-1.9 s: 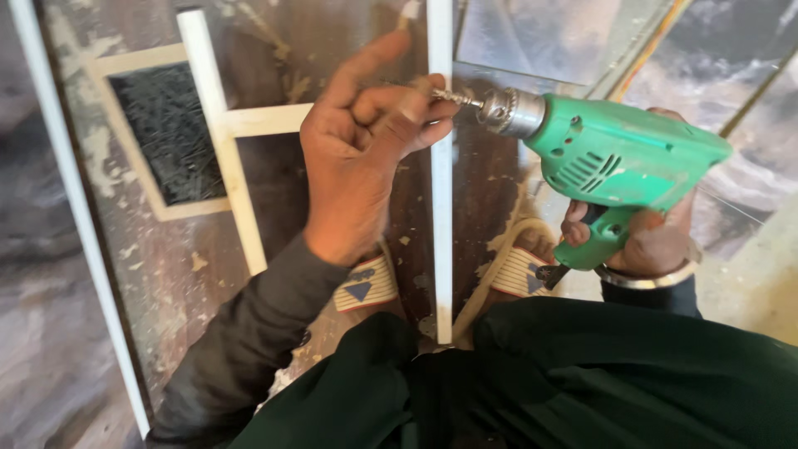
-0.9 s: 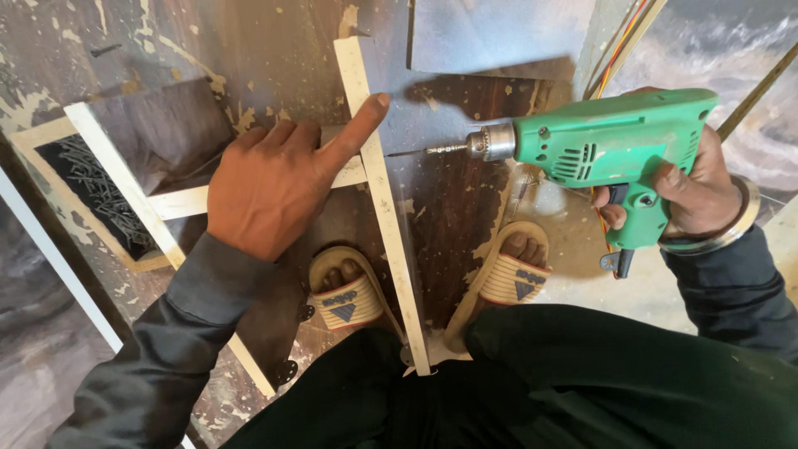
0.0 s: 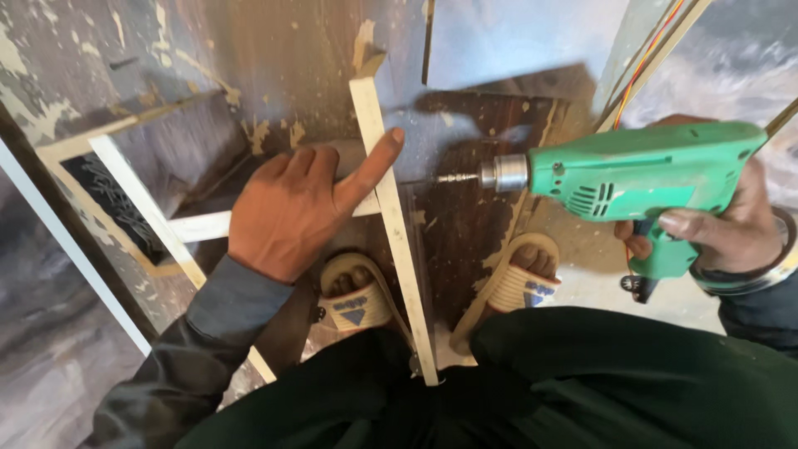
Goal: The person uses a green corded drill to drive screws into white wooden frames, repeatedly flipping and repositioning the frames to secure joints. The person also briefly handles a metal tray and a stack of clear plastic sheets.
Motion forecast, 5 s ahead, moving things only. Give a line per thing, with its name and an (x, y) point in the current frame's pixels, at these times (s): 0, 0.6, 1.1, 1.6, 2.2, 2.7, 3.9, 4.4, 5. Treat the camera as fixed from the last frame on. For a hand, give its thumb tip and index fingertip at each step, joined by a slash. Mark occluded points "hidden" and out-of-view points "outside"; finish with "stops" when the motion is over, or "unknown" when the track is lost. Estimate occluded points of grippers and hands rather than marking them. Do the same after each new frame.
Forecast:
green corded drill: (636, 172) (645, 170) (637, 178) (624, 179) (616, 175) (612, 198) (608, 185) (612, 186) (579, 177)
H-shaped wooden frame: (274, 215) (280, 215) (280, 222) (283, 227) (283, 219) (282, 232) (282, 229) (284, 233) (277, 203)
left hand: (326, 170)/(388, 133) (326, 167)/(390, 128) (337, 188)/(337, 181) (340, 191)/(338, 196) (345, 181)/(344, 181) (342, 194)/(342, 196) (347, 194)/(344, 193) (346, 195)/(343, 194) (339, 235)/(255, 150)
right hand: (650, 214)/(635, 146) (663, 206)/(655, 134) (645, 245)/(631, 153) (627, 241)/(625, 151) (628, 236)/(609, 148) (602, 245)/(596, 165) (607, 241)/(594, 153) (592, 231)/(571, 178) (594, 182)/(571, 156)

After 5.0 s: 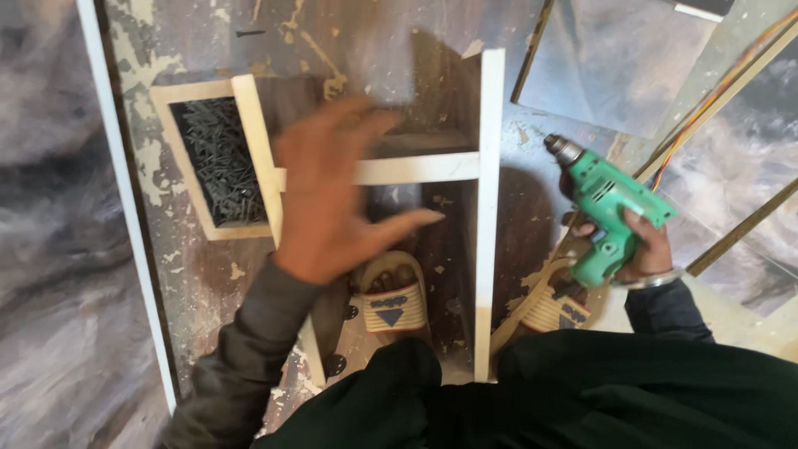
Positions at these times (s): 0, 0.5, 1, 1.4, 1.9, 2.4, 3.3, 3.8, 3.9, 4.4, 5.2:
green corded drill: (614, 203) (626, 177) stops
H-shaped wooden frame: (380, 171) (381, 158) (439, 247) (461, 295) (452, 123) (429, 121) hidden hidden hidden hidden hidden
left hand: (424, 210)/(378, 120) (246, 159)/(281, 120) (266, 307)/(255, 230) (275, 408)/(250, 230) (329, 88)/(315, 31) (335, 222)/(322, 180) unknown
right hand: (623, 212)/(598, 192) (482, 202)/(490, 129) (523, 274)/(517, 254) (543, 288)/(534, 249) (516, 179)/(524, 158) (480, 254)/(546, 139) unknown

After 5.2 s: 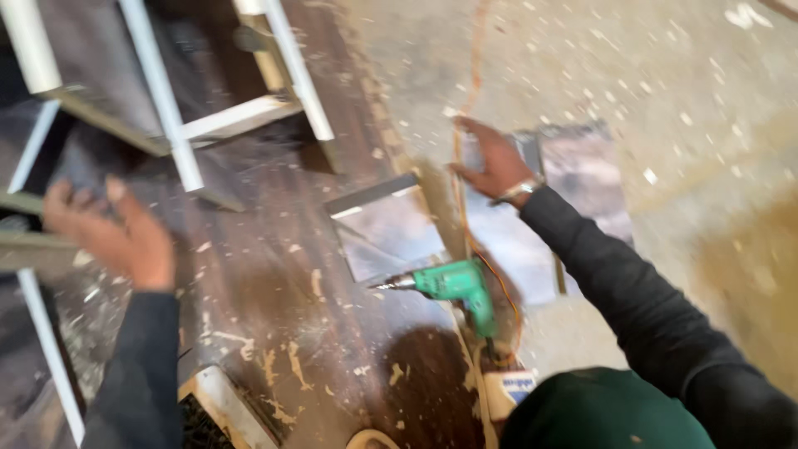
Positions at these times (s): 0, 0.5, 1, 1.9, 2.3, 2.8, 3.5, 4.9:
long white-edged laminate panel: (589, 187) (589, 187) (590, 210) (559, 220) (347, 289) (311, 301) (284, 320) (296, 325)
short white-edged laminate panel: (387, 228) (387, 228) (387, 228) (387, 228) (387, 228) (387, 228) (375, 225) (245, 352)
left hand: (110, 177)/(58, 170) (446, 288)/(440, 261) (497, 261)/(463, 230) (371, 297)/(364, 278) (217, 442)/(199, 433) (235, 420)/(205, 421) (372, 340)/(291, 312) (397, 361)/(352, 346)
right hand: (445, 166)/(455, 110) (501, 275)/(541, 237) (563, 239)/(640, 234) (589, 273)/(607, 272) (397, 311)/(396, 291) (381, 351)/(372, 315) (382, 226)/(386, 151) (316, 344)/(328, 293)

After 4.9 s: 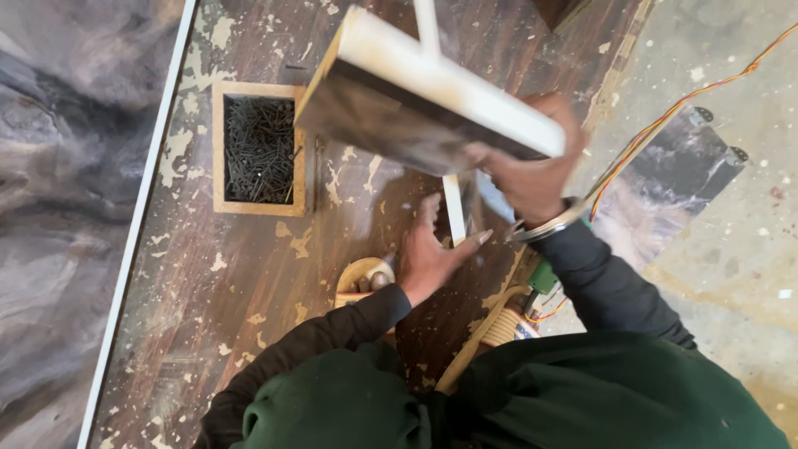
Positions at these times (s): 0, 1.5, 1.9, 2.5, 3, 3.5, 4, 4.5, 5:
green corded drill: (542, 272) (542, 272) (542, 272) (542, 272) (542, 272) (542, 272) (542, 272) (554, 212) (587, 221)
long white-edged laminate panel: (443, 131) (503, 131) (486, 142) (480, 153) (480, 151) (482, 147) (492, 109) stops
short white-edged laminate panel: (424, 100) (406, 154) (403, 165) (404, 169) (402, 170) (403, 167) (401, 160) stops
left hand: (479, 238)/(445, 196) (398, 151)/(413, 140) (390, 165)/(407, 148) (392, 168)/(407, 151) (392, 168)/(408, 151) (413, 192)/(416, 133) (340, 176)/(315, 128) (279, 177)/(275, 159) (274, 175)/(274, 167)
right hand: (471, 155)/(516, 122) (454, 230)/(511, 144) (447, 229)/(483, 172) (461, 234)/(485, 177) (460, 233)/(486, 174) (442, 252)/(493, 169) (551, 244)/(601, 193) (556, 229)/(557, 221) (584, 248)/(572, 232)

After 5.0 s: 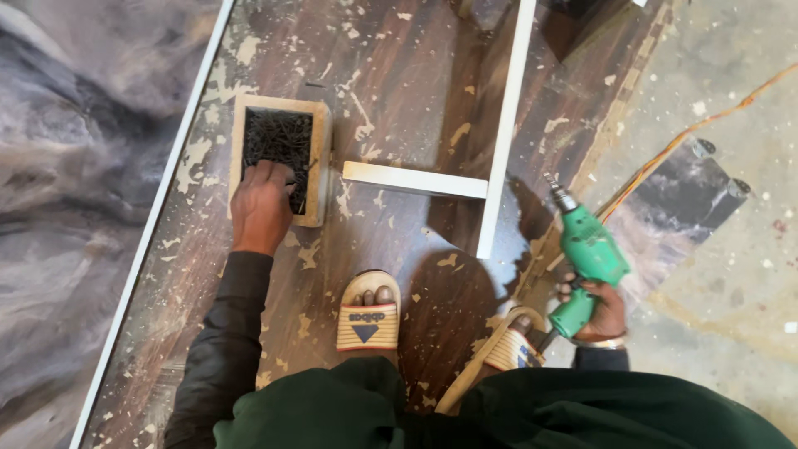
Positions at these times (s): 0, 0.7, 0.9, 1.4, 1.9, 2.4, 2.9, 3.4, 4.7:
green corded drill: (591, 249) (622, 270) (619, 274) (623, 271) (624, 273) (623, 268) (590, 259) (598, 253) (618, 260)
black screw: hidden hidden hidden hidden hidden hidden (449, 178) (475, 176) (563, 172)
left hand: (286, 188)/(287, 180) (281, 186)/(282, 183) (287, 197)/(284, 184) (285, 195)/(288, 181) (279, 198)/(283, 191) (310, 164)/(317, 136) (445, 167)/(449, 161) (476, 169)/(476, 161) (451, 175)/(509, 160)
right hand: (587, 277)/(576, 260) (601, 305)/(606, 277) (599, 306)/(606, 279) (604, 306)/(610, 278) (605, 308)/(608, 280) (611, 309)/(615, 261) (579, 296)/(599, 236) (593, 283)/(591, 240) (640, 294)/(619, 284)

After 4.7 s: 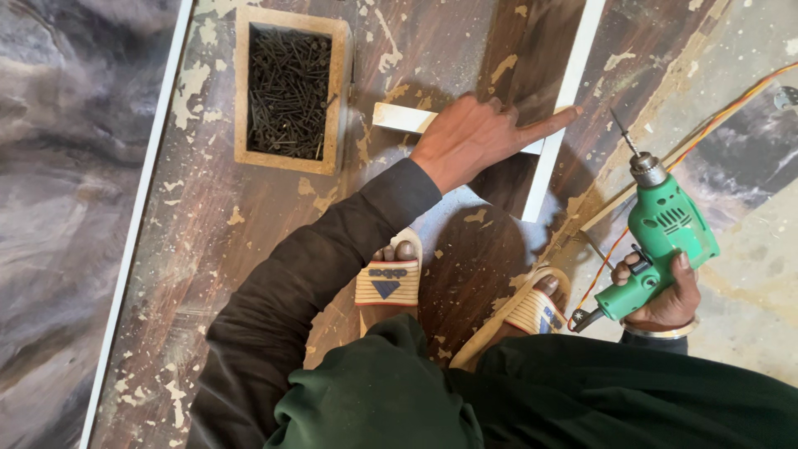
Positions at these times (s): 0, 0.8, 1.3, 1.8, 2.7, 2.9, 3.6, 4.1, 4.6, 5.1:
green corded drill: (670, 224) (673, 229) (675, 226) (680, 231) (679, 225) (670, 220) (666, 212) (668, 216) (660, 221) (626, 215)
long white-edged laminate panel: (559, 106) (559, 106) (559, 106) (559, 106) (559, 106) (579, 100) (561, 103) (561, 106) (561, 98) (564, 75)
short white-edged laminate panel: (449, 127) (429, 137) (427, 138) (449, 134) (429, 142) (417, 148) (396, 159) stops
black screw: (616, 118) (552, 158) (553, 164) (569, 157) (546, 164) (528, 169) (517, 178) (516, 184) (512, 186) hidden
left hand: (493, 117)/(570, 102) (476, 131)/(559, 114) (483, 132)/(555, 114) (490, 121)/(571, 104) (484, 133)/(560, 115) (471, 136)/(557, 122) (461, 158)/(529, 133) (461, 156)/(533, 137) (464, 164)/(534, 136) (471, 159)/(540, 132)
right hand: (681, 260)/(658, 247) (683, 250)/(668, 225) (689, 248)/(667, 223) (696, 252)/(676, 237) (691, 245)/(674, 222) (683, 241)/(672, 214) (682, 236)/(673, 196) (673, 241)/(679, 198) (657, 245)/(670, 195) (630, 246)/(645, 192)

